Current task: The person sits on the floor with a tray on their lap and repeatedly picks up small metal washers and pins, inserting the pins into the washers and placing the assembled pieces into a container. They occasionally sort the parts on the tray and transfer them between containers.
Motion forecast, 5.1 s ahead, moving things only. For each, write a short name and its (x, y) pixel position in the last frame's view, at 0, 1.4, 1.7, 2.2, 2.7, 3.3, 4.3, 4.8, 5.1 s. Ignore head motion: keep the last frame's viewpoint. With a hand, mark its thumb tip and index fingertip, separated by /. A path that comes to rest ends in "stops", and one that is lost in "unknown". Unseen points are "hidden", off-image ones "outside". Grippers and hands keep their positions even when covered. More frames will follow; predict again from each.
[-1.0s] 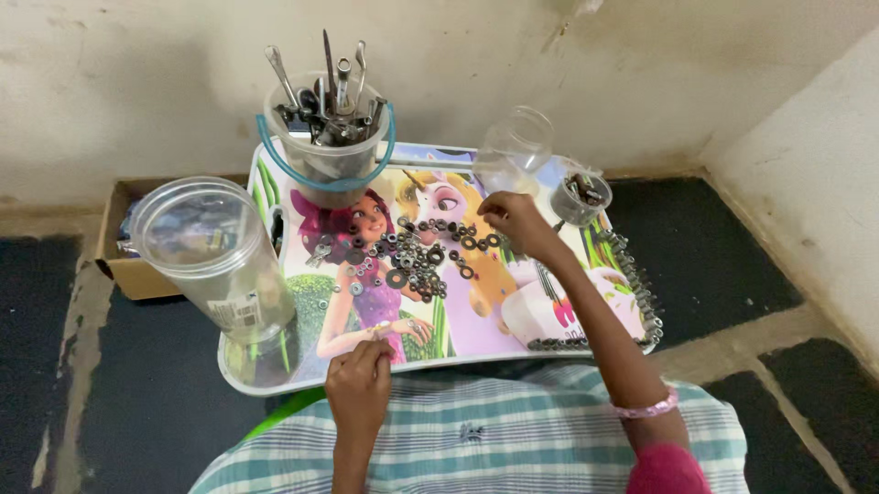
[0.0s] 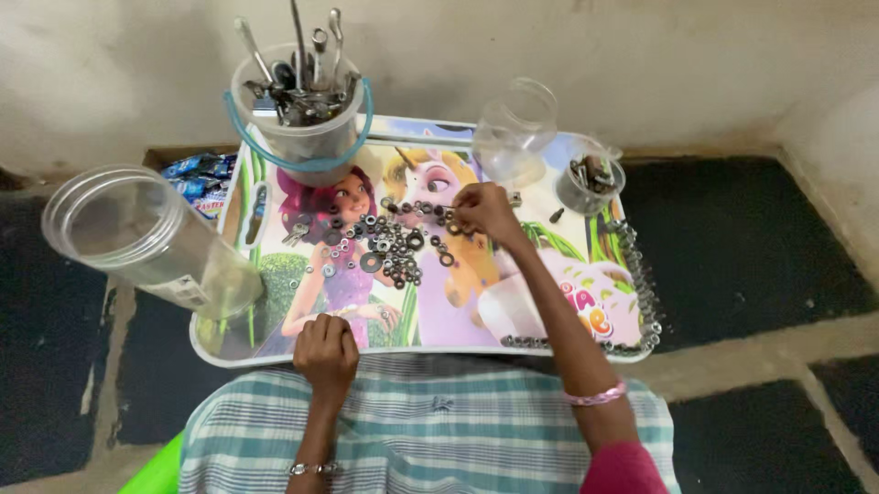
small metal nut: (452, 215) (556, 271) (552, 268) (549, 265) (541, 257) hidden hidden hidden hidden
small metal nut: hidden hidden hidden hidden hidden (411, 263) (612, 187) hidden hidden
right hand: (459, 212)/(457, 211) (557, 279)/(554, 273) (549, 274)/(550, 268) (544, 271)/(549, 264) (539, 262)/(538, 255) (410, 262)/(415, 261) (615, 190)/(617, 182) (489, 214)/(485, 204) (368, 253)/(379, 211)

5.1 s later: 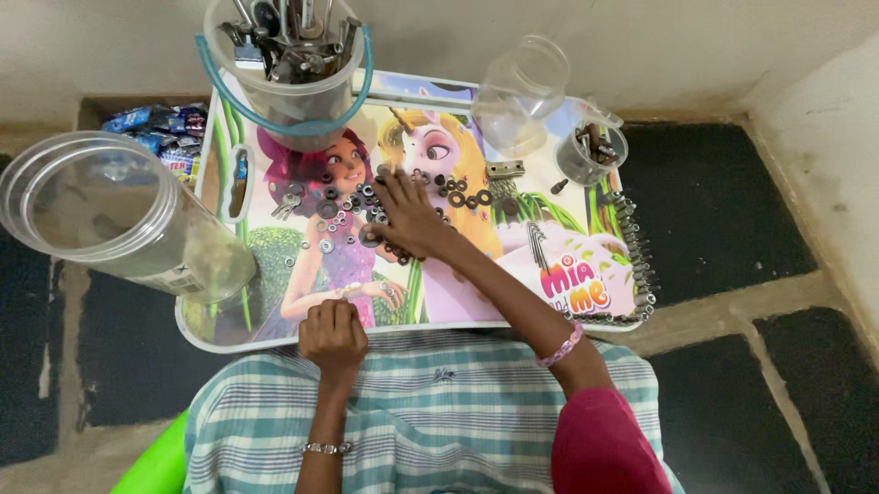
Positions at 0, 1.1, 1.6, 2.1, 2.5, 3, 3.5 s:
small metal nut: hidden hidden (385, 205) (515, 160) (617, 131) hidden hidden
right hand: (368, 222)/(377, 177) (443, 144)/(436, 136) (404, 209)/(395, 199) (523, 171)/(516, 160) (622, 135)/(619, 130) (570, 200)/(565, 193) (558, 246)/(568, 247)

